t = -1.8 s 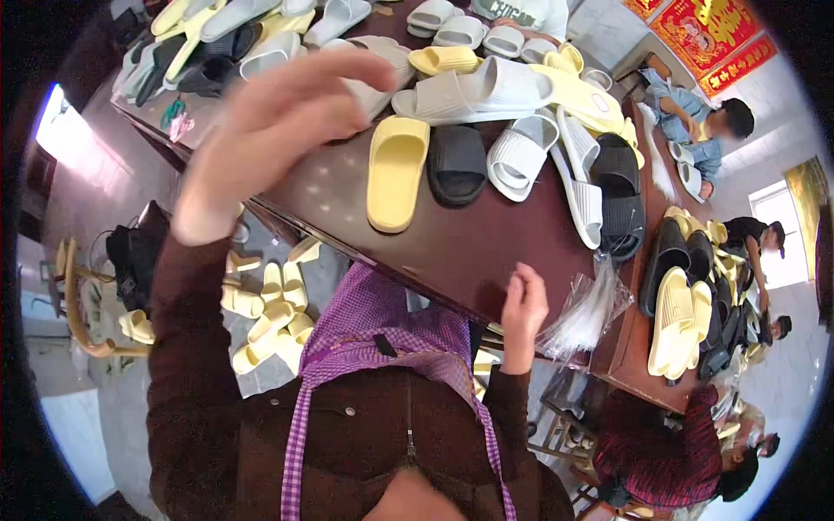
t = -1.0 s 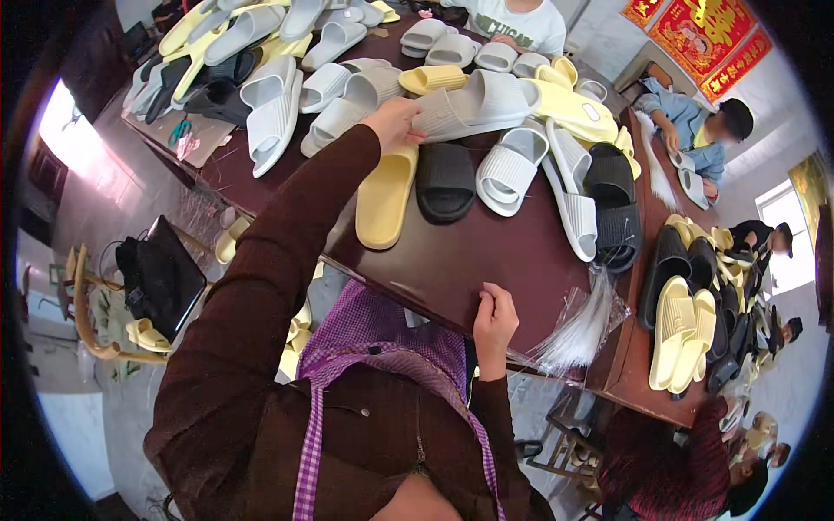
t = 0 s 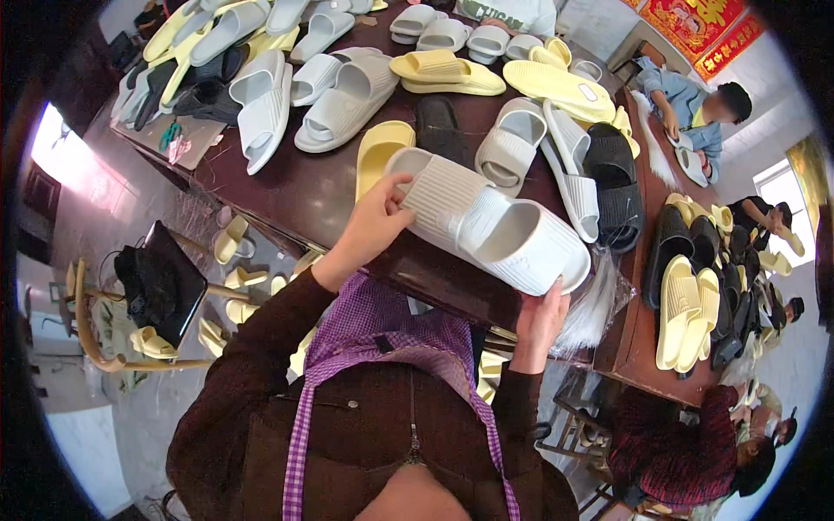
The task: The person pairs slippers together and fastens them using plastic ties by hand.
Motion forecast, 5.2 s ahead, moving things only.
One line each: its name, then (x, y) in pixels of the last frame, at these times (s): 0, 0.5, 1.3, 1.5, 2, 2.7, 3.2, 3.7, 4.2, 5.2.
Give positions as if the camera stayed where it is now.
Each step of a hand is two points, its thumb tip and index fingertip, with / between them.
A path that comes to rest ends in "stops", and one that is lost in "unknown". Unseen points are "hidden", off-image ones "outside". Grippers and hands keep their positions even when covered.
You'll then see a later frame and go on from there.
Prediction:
light grey ribbed slipper: (446, 198) (462, 221) (437, 260) (478, 262) (493, 284) stops
light grey ribbed slipper: (528, 247) (529, 278) (554, 309) (535, 283) (541, 308) stops
thin clear plastic tie: hidden hidden hidden hidden hidden hidden (573, 366) (525, 317) (457, 266) (515, 335)
left hand: (409, 213)/(406, 177) (416, 221)/(433, 219) (399, 171)/(413, 180) (468, 182)/(468, 183) (441, 241)/(440, 215) (525, 352)/(540, 341) (561, 361)/(571, 360) (512, 304)/(524, 307) (456, 287)/(473, 285) (505, 344)/(506, 343)
right hand: (561, 278)/(560, 262) (556, 310)/(554, 291) (613, 275)/(604, 270) (584, 225)/(577, 225) (603, 363)/(604, 358) (534, 393)/(528, 397) (582, 392)/(571, 391) (586, 309)/(602, 293) (609, 320)/(617, 308) (528, 324)/(521, 328)

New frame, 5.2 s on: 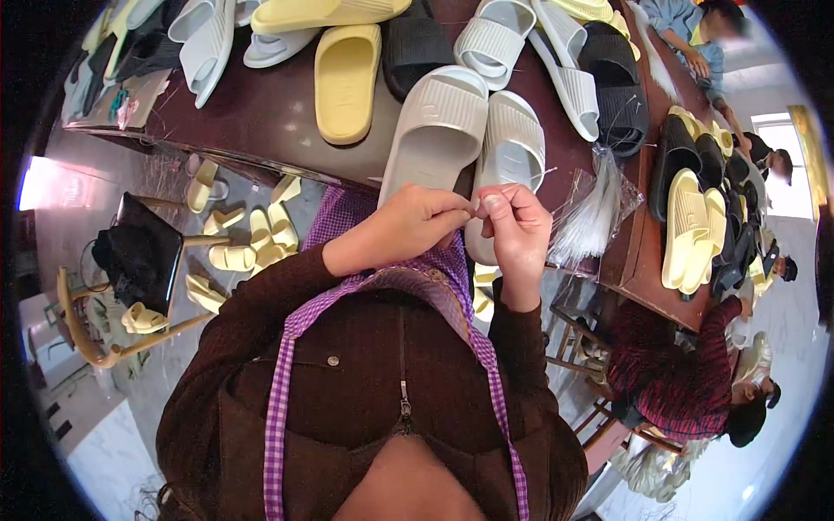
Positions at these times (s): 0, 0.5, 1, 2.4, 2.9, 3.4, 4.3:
light grey ribbed slipper: (437, 137) (437, 137) (437, 137) (437, 137) (425, 143) (426, 142) (432, 160)
thin clear plastic tie: (474, 207) (513, 245) (485, 197) (526, 136) (525, 114) (450, 65) (482, 69)
left hand: (463, 218)/(466, 218) (437, 230)/(441, 216) (454, 218)/(446, 214) (466, 168)/(462, 165) (458, 154)/(459, 149) (460, 152)/(463, 146) (476, 73)/(473, 68)
right hand: (489, 192)/(481, 197) (615, 235)/(604, 236) (514, 179)/(519, 179) (562, 121)/(567, 126) (543, 107)/(548, 109) (464, 72)/(465, 70) (485, 66)/(484, 62)

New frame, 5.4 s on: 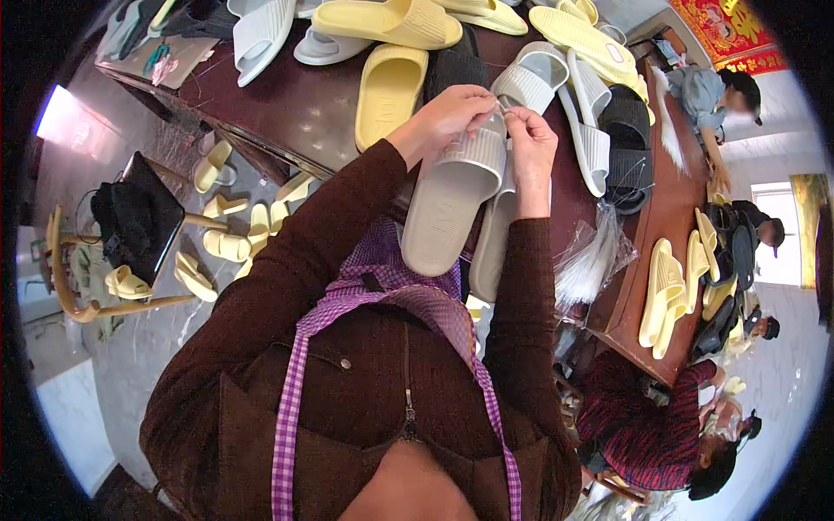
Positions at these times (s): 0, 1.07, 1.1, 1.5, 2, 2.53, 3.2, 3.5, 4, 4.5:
light grey ribbed slipper: (452, 193) (452, 194) (452, 194) (452, 196) (455, 194) (461, 191) (675, 208) stops
light grey ribbed slipper: (493, 237) (493, 237) (493, 237) (493, 237) (493, 237) (520, 190) (692, 246) stops
yellow slipper: (387, 22) (387, 22) (387, 22) (387, 22) (387, 22) (387, 22) (394, 27) (396, 30) (436, 85) (507, 145)
left hand: (494, 102)/(496, 111) (494, 106)/(496, 108) (494, 106)/(496, 108) (497, 110)/(499, 112) (459, 111)/(461, 105) (379, 131)/(384, 122) (342, 30)/(345, 4) (361, 48)/(364, 14) (418, 136)/(385, 92) (398, 106)/(378, 78)
right hand: (508, 115)/(506, 113) (506, 118)/(506, 118) (506, 118)/(506, 118) (508, 118)/(505, 118) (544, 168)/(548, 163) (505, 196)/(513, 211) (666, 221)/(669, 213) (529, 220)/(525, 210) (441, 153)/(437, 142) (491, 180)/(471, 169)

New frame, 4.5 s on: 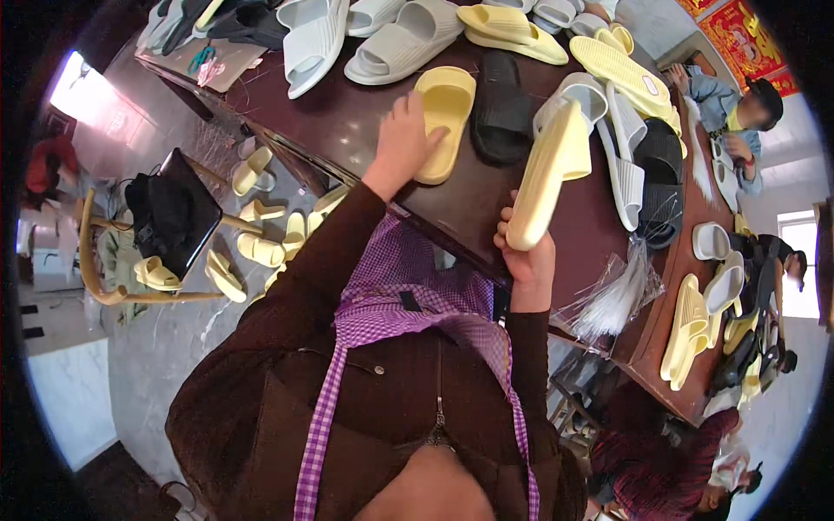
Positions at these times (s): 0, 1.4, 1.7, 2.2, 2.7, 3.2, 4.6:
yellow slipper: (440, 124) (547, 222) (553, 227) (563, 229) (550, 227) (512, 204) (500, 200)
yellow slipper: (550, 172) (604, 255) (614, 273) (622, 280) (613, 274) (570, 240) (549, 231)
left hand: (441, 125)/(422, 95) (521, 227)/(550, 237) (544, 228)/(566, 249) (563, 223)/(578, 253) (544, 224)/(560, 244) (490, 184)/(495, 168) (437, 197)/(447, 169)
right hand: (533, 207)/(513, 194) (583, 289)/(538, 259) (585, 304)/(549, 275) (589, 307)/(554, 280) (579, 298)/(544, 274) (559, 282)/(547, 267) (534, 321)/(548, 317)

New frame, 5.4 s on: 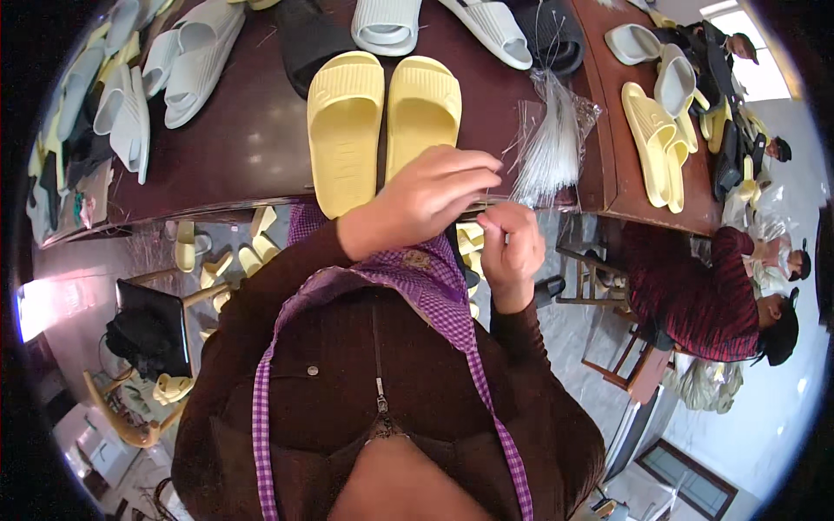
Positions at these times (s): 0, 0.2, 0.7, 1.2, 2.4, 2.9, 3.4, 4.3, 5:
thin clear plastic tie: hidden (509, 170) (467, 111) (324, 107) (401, 184) (421, 167) (450, 141) (459, 97) (414, 88)
left hand: (472, 191)/(485, 178) (490, 190)/(500, 181) (473, 140)/(480, 140) (357, 145)/(365, 146) (336, 217)/(334, 207) (402, 208)/(394, 202) (417, 169)/(415, 162) (447, 144)/(444, 143) (382, 166)/(378, 156)
right hand: (485, 212)/(493, 214) (491, 207)/(500, 209) (529, 127)/(534, 110) (537, 118)/(542, 103) (466, 136)/(465, 147) (434, 129)/(449, 138) (469, 117)/(469, 111) (463, 65)/(467, 65) (440, 56)/(441, 51)

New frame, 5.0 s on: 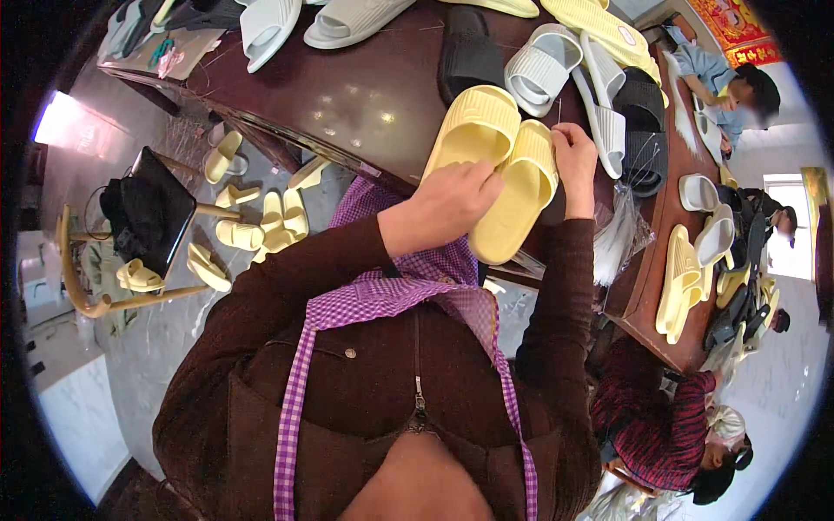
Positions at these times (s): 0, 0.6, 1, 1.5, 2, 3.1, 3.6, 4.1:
yellow slipper: (470, 141) (470, 141) (470, 141) (469, 153) (470, 150) (468, 187) stops
yellow slipper: (517, 191) (517, 191) (517, 191) (517, 191) (517, 191) (508, 209) stops
thin clear plastic tie: (532, 148) (534, 156) (532, 158) (526, 125) (520, 101) (538, 103) (532, 107) (530, 107)
left hand: (484, 198)/(486, 188) (478, 212)/(483, 199) (488, 215)/(487, 208) (489, 155)/(494, 148) (491, 157)/(497, 150) (530, 100)/(531, 102) stops
right hand: (557, 132)/(558, 128) (561, 134)/(561, 130) (559, 132)/(559, 129) (548, 118)/(547, 112) (535, 102)/(530, 98) (547, 111)/(546, 107) (537, 117)/(537, 116) (536, 118)/(537, 118)

